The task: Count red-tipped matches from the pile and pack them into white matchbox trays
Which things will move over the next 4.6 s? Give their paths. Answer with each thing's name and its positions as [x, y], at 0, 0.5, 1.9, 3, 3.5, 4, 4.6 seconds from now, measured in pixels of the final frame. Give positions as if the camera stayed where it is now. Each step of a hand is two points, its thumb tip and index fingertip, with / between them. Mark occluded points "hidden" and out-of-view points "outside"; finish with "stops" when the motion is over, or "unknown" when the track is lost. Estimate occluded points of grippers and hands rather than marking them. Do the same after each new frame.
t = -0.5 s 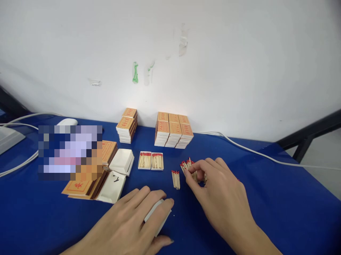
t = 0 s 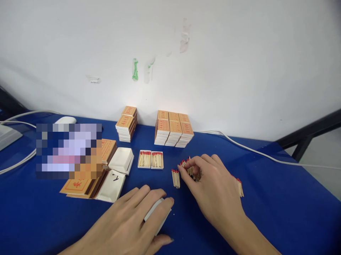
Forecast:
right hand: [183, 166]/[189, 174] [187, 170]/[189, 176] [185, 175]/[189, 184] [188, 162]/[195, 170] [187, 161]/[193, 169] [188, 165]/[190, 171] [192, 170]/[192, 178]

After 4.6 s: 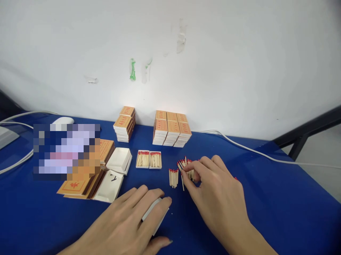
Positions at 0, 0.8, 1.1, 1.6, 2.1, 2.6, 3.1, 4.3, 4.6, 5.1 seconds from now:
red-tipped match: [183, 182] [177, 177] hidden hidden hidden hidden hidden hidden hidden hidden
pinch of red-tipped matches: hidden hidden hidden hidden [185, 168] [183, 169] [179, 170] [179, 169] [179, 169] [180, 175]
left hand: [170, 234]/[169, 202] [171, 229]/[171, 201] [168, 228]/[170, 202] [165, 235]/[169, 196] [163, 239]/[171, 196] [161, 237]/[170, 196] [163, 237]/[170, 196] [160, 240]/[170, 197] stops
right hand: [189, 169]/[190, 178] [182, 172]/[186, 181] [186, 170]/[187, 176] [186, 170]/[187, 178] [193, 169]/[193, 177] [194, 174]/[195, 184] [190, 173]/[192, 183] [186, 173]/[191, 184] [187, 171]/[190, 178] [191, 173]/[194, 182]

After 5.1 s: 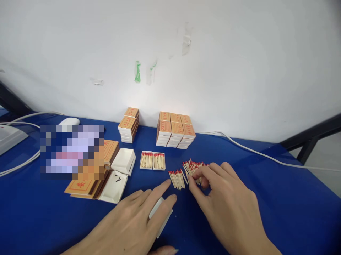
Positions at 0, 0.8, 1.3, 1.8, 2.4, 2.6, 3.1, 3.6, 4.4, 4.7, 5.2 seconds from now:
left hand: [165, 244]/[174, 199] [164, 237]/[174, 197] [166, 228]/[173, 197] [176, 245]/[189, 195] [172, 234]/[188, 193] [171, 231]/[188, 196] [164, 231]/[184, 192] [162, 225]/[181, 192] [168, 229]/[185, 195] [167, 231]/[186, 196] [169, 226]/[185, 198]
right hand: [195, 175]/[199, 184] [191, 178]/[193, 186] [190, 179]/[193, 188] [194, 173]/[195, 182] [195, 169]/[196, 179] [196, 169]/[198, 179] [193, 177]/[188, 175] [191, 177]/[186, 176] [189, 179]/[183, 174] [192, 178]/[184, 173] [190, 180]/[183, 177]

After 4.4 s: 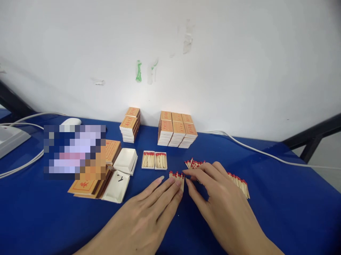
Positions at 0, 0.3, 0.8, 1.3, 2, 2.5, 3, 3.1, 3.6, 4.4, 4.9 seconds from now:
small bunch of red-tipped matches: [177, 179] [178, 180] [178, 184] [177, 183] [179, 184] stops
pinch of red-tipped matches: hidden hidden hidden hidden [189, 168] [186, 167] [187, 167] [187, 167] [185, 168] [187, 179] [185, 185]
left hand: [170, 228]/[187, 194] [170, 230]/[188, 196] [172, 226]/[188, 198] [171, 222]/[187, 197] [169, 220]/[187, 197] [164, 223]/[182, 199] [166, 224]/[183, 204] [166, 223]/[182, 203] [165, 224]/[181, 203] [167, 225]/[184, 202] [176, 234]/[184, 200]
right hand: [191, 178]/[184, 174] [194, 177]/[186, 173] [192, 179]/[185, 177] [190, 180]/[186, 185] [193, 170]/[192, 174] [196, 169]/[196, 176] [197, 169]/[195, 173] [196, 169]/[196, 175] [198, 170]/[195, 180] [195, 181]/[198, 192] [193, 185]/[196, 193]

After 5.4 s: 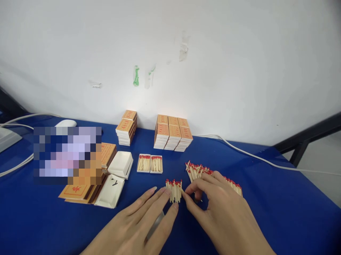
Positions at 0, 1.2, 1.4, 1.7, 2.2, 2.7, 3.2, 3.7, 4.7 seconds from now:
red-tipped match: hidden [177, 194] [186, 188] [193, 192] [181, 189] [181, 188] [181, 188] hidden hidden
left hand: [171, 244]/[178, 206] [153, 229]/[175, 206] [153, 230]/[175, 206] [154, 230]/[176, 205] [156, 223]/[174, 204] [154, 228]/[173, 206] [153, 228]/[174, 205] [172, 248]/[173, 206] [172, 247]/[174, 205]
right hand: [190, 191]/[192, 201] [182, 193]/[181, 203] [191, 187]/[191, 196] [202, 193]/[203, 196] [186, 190]/[190, 201] [181, 188]/[184, 200] [184, 183]/[187, 195] [196, 177]/[199, 185] [200, 181]/[206, 190]

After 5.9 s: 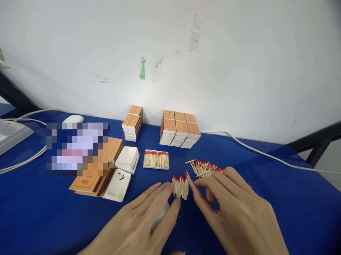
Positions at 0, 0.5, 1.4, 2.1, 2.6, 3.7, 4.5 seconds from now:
red-tipped match: [189, 178] [187, 186] [186, 186] hidden hidden hidden hidden
red-tipped match: hidden hidden hidden [193, 168] [193, 168] [192, 167] [186, 183]
right hand: [202, 182]/[202, 194] [193, 187]/[197, 201] [191, 180]/[195, 194] [207, 178]/[200, 175] [205, 171]/[202, 173] [196, 165]/[193, 164] [193, 174]/[186, 176]

